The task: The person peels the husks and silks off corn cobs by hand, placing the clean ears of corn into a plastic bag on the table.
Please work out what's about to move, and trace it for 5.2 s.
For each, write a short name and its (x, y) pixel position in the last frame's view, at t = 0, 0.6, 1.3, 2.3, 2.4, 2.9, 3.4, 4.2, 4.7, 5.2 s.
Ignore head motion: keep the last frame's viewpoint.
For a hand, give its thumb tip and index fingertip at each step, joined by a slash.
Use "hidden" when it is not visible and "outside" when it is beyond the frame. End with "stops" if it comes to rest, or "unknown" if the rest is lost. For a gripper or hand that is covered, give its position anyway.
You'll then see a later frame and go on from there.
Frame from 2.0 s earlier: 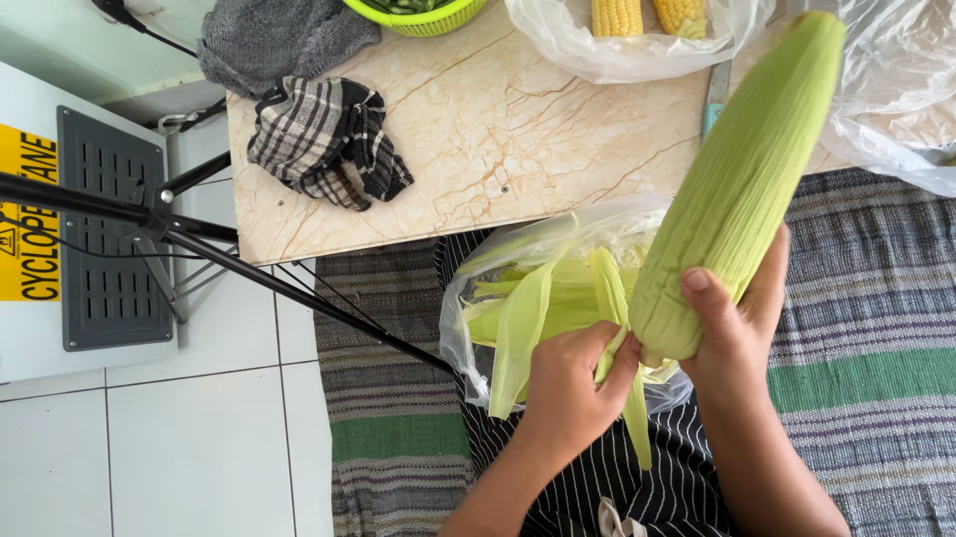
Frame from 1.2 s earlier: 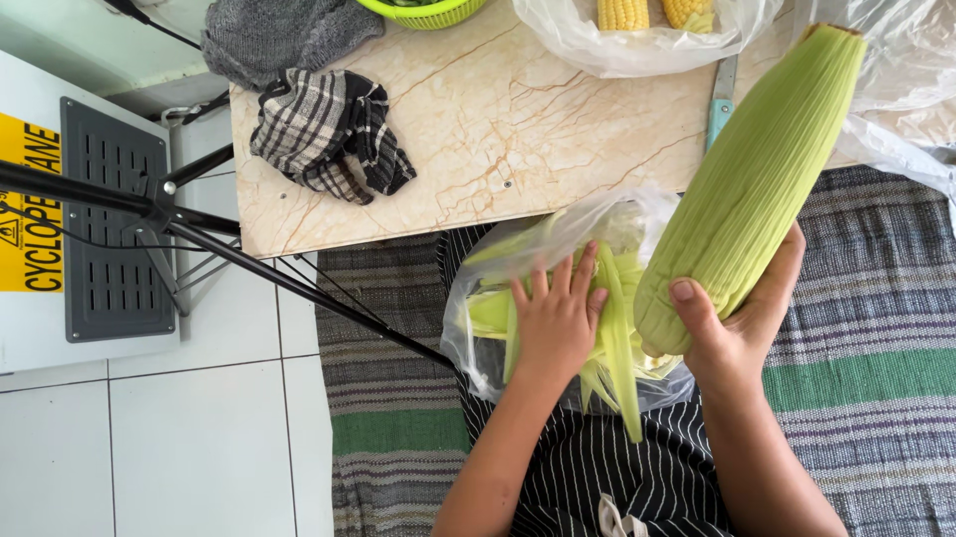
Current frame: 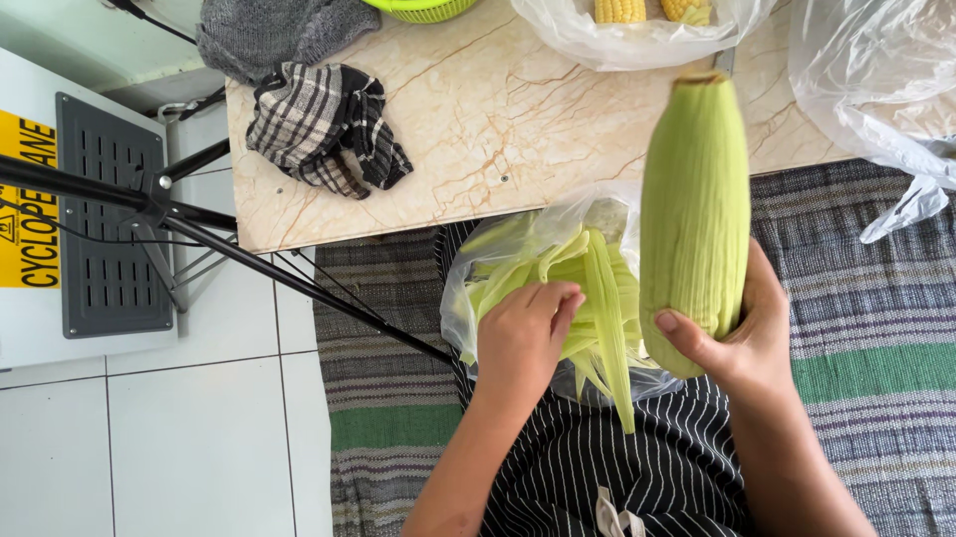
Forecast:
ear of corn in green husk: (695, 224) (689, 254) (763, 234) (640, 267) (624, 270) (573, 294) (579, 306) stops
pale green corn husk leaf: (608, 325) (608, 329) (616, 307) hidden hidden hidden hidden hidden hidden hidden
left hand: (577, 298)/(572, 288) (611, 351)/(608, 337) (624, 290)/(620, 261) (601, 304)/(612, 279) (561, 296)/(601, 259) (558, 317)/(570, 273) (567, 333)/(575, 289) (595, 336)/(584, 287) (601, 332)/(584, 290) (580, 313)/(582, 280)
right hand: (663, 317)/(697, 232) (668, 315)/(714, 247) (762, 300)/(761, 214) (633, 347)/(659, 253) (615, 344)/(642, 257) (633, 268)/(619, 223) (612, 225)/(617, 208) (612, 225)/(610, 195) (620, 231)/(619, 225) (622, 237)/(618, 234)

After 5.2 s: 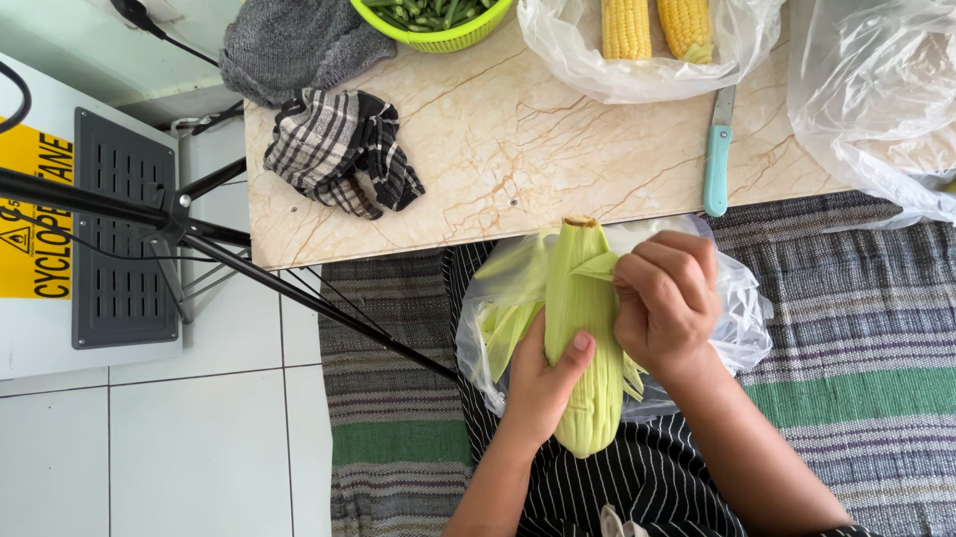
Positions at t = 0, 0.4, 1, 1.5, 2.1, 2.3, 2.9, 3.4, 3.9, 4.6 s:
ear of corn in green husk: (583, 333) (583, 330) (577, 331) (536, 310) (495, 274) (491, 274) (475, 270) (458, 263) (480, 272) (502, 245)
pale green corn husk leaf: (597, 268) (592, 294) (591, 340) (584, 353) (594, 349) (597, 350) (623, 363) (627, 345) (689, 334) (680, 195)
left hand: (584, 337)/(585, 302) (567, 325)/(583, 300) (556, 309)/(583, 292) (519, 282)/(543, 270) (464, 242)/(499, 233) (456, 236)/(489, 224) (423, 231)/(461, 221) (405, 230)/(451, 219) (426, 239)/(476, 232) (595, 318)/(471, 233)
right hand: (625, 264)/(621, 263) (635, 287)/(625, 296) (629, 343)/(621, 352) (642, 363)/(643, 374) (672, 368)/(668, 378) (679, 376)/(676, 384) (725, 398)/(715, 407) (742, 339)/(729, 338) (604, 372)/(641, 270) (637, 255)/(621, 247)

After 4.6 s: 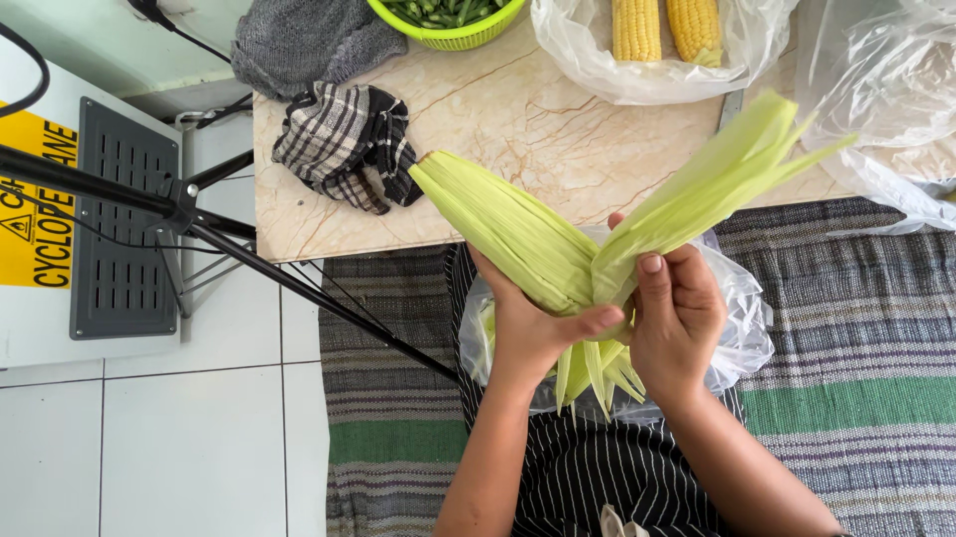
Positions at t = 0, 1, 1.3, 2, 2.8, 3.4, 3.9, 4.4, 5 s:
ear of corn in green husk: (515, 239) (520, 251) (524, 255) (550, 260) (503, 247) (486, 246) (543, 248) (550, 249) (518, 251)
pale green corn husk leaf: (695, 194) (720, 238) (699, 239) (649, 344) (684, 250) (616, 290) (694, 345) (693, 373) (718, 281)
left hand: (608, 313)/(482, 227) (580, 285)/(484, 235) (574, 284)/(489, 235) (571, 310)/(557, 235) (546, 276)/(471, 226) (560, 283)/(447, 243) (552, 279)/(547, 223) (550, 282)/(557, 222) (567, 294)/(503, 241)
right hand: (650, 253)/(634, 245) (695, 265)/(673, 262) (689, 258)/(672, 266) (629, 267)/(618, 282) (697, 271)/(673, 301) (610, 311)/(613, 291) (628, 328)/(629, 344) (632, 348)/(620, 369) (646, 303)/(640, 291)

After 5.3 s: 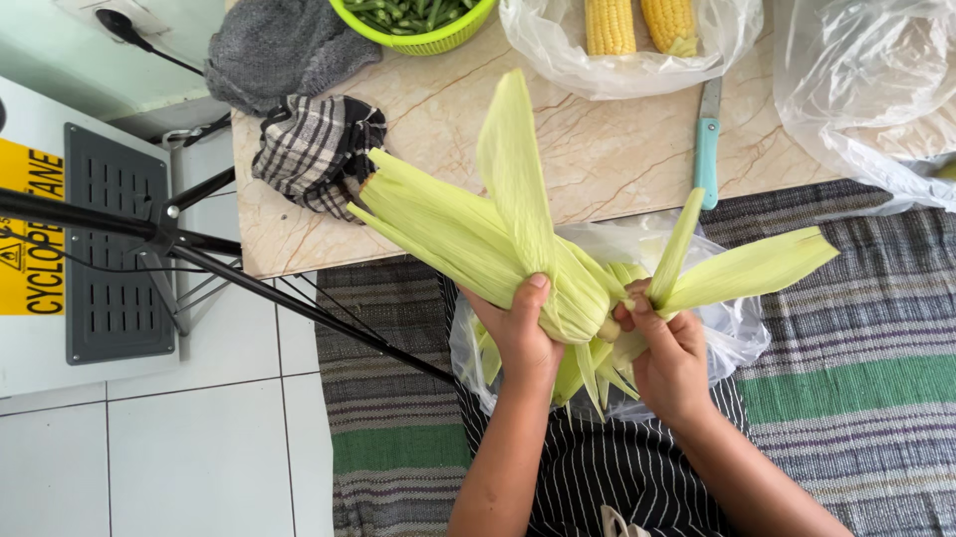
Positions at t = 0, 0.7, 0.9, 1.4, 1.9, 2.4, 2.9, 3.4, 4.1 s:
ear of corn in green husk: (493, 254) (513, 244) (515, 248) (457, 253) (513, 283) (532, 284) (534, 287) (506, 295) (463, 293)
pale green corn husk leaf: (705, 283) (695, 298) (688, 295) (604, 327) hidden hidden hidden hidden hidden
pale green corn husk leaf: hidden hidden hidden hidden hidden hidden (583, 240) (635, 241) (594, 308)
left hand: (537, 284)/(469, 242) (532, 282)/(531, 225) (526, 291)/(536, 220) (485, 299)/(467, 231) (527, 328)/(539, 260) (525, 330)/(531, 267) (575, 349)/(521, 251) (538, 319)/(502, 263) (474, 317)/(442, 263)
right hand: (639, 305)/(630, 293) (626, 347)/(636, 357) (635, 354)/(630, 356) (625, 342)/(629, 304) (612, 358)/(600, 276) (603, 339)/(591, 306) (619, 324)/(614, 316) (641, 306)/(620, 291) (682, 320)/(660, 297)

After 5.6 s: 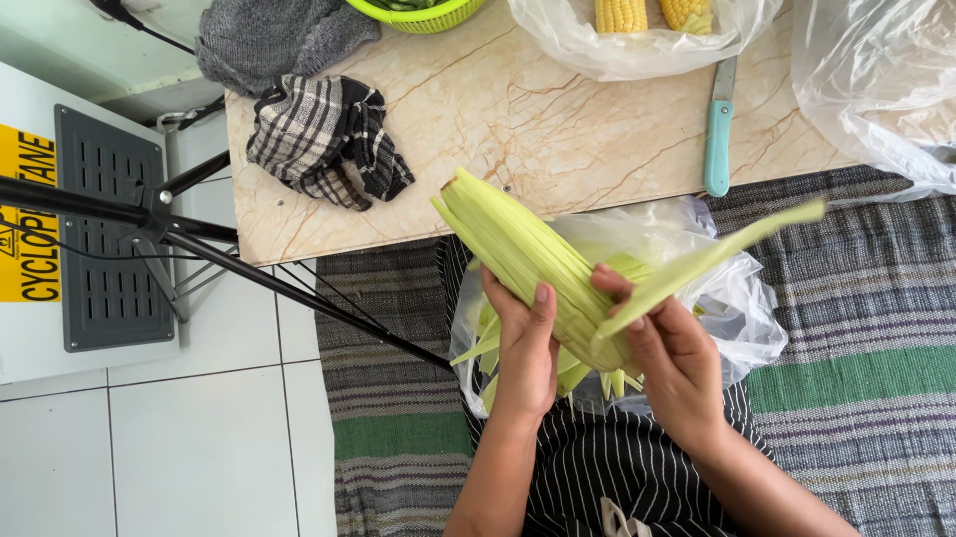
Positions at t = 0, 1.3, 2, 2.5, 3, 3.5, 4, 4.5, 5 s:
ear of corn in green husk: (535, 273) (464, 288) (553, 300) (569, 294) (569, 301) (567, 301) (570, 290) (501, 257) (505, 265)
pale green corn husk leaf: (687, 268) (597, 313) hidden hidden hidden hidden hidden hidden hidden
pale green corn husk leaf: hidden hidden hidden hidden hidden hidden (643, 307) (630, 330) (597, 391)
left hand: (541, 289)/(492, 251) (485, 298)/(443, 258) (574, 322)/(546, 261) (598, 323)/(563, 253) (598, 328)/(567, 263) (606, 328)/(559, 259) (574, 295)/(544, 249) (530, 249)/(459, 222) (530, 262)/(497, 227)
right hand: (634, 321)/(616, 297) (663, 338)/(629, 305) (632, 314)/(620, 288) (626, 334)/(623, 313) (618, 340)/(614, 319) (625, 325)/(635, 305) (644, 306)/(648, 288) (615, 344)/(629, 310) (612, 386)/(597, 369)

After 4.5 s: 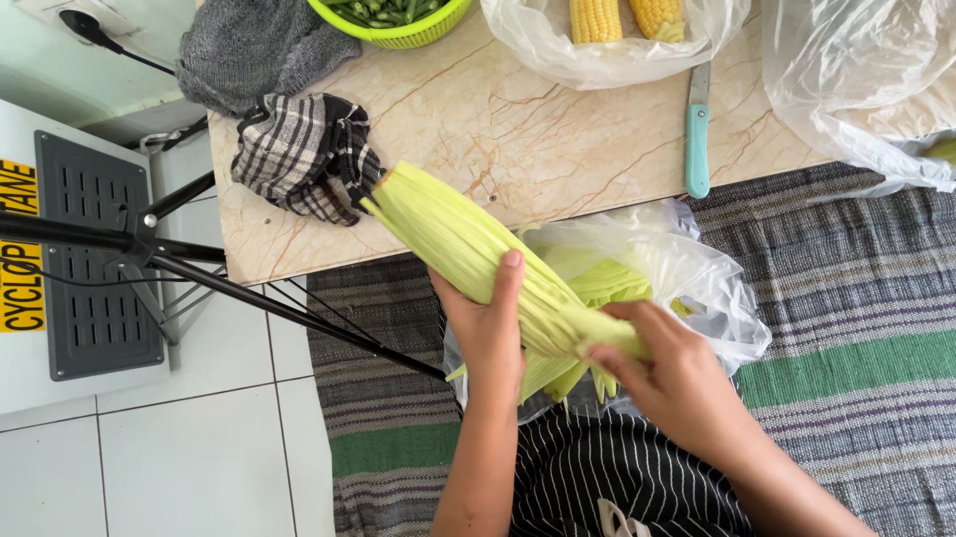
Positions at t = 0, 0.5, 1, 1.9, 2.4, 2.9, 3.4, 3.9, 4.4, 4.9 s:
ear of corn in green husk: (485, 265) (489, 274) (521, 284) (529, 275) (478, 282) (579, 274) (563, 287) (558, 292) (491, 275) (493, 274)
pale green corn husk leaf: (609, 334) (581, 396) (607, 403) (594, 385) (567, 410) stops
pale green corn husk leaf: hidden hidden hidden hidden hidden hidden hidden (580, 288) (641, 294) (566, 405)
left hand: (513, 257)/(443, 232) (514, 269)/(480, 236) (546, 294)/(533, 252) (531, 286)/(485, 249) (483, 295)/(448, 264) (527, 281)/(514, 239) (537, 276)/(564, 256) (537, 285)/(555, 260) (450, 267)/(482, 250) (436, 251)/(497, 241)
right hand: (601, 347)/(614, 312) (600, 389)/(585, 372) (606, 395)/(603, 386) (663, 329)/(630, 275) (592, 348)/(558, 287) (622, 364)/(604, 284) (608, 344)/(626, 270) (595, 286)/(598, 280) (599, 330)/(600, 300) (608, 389)/(575, 374)

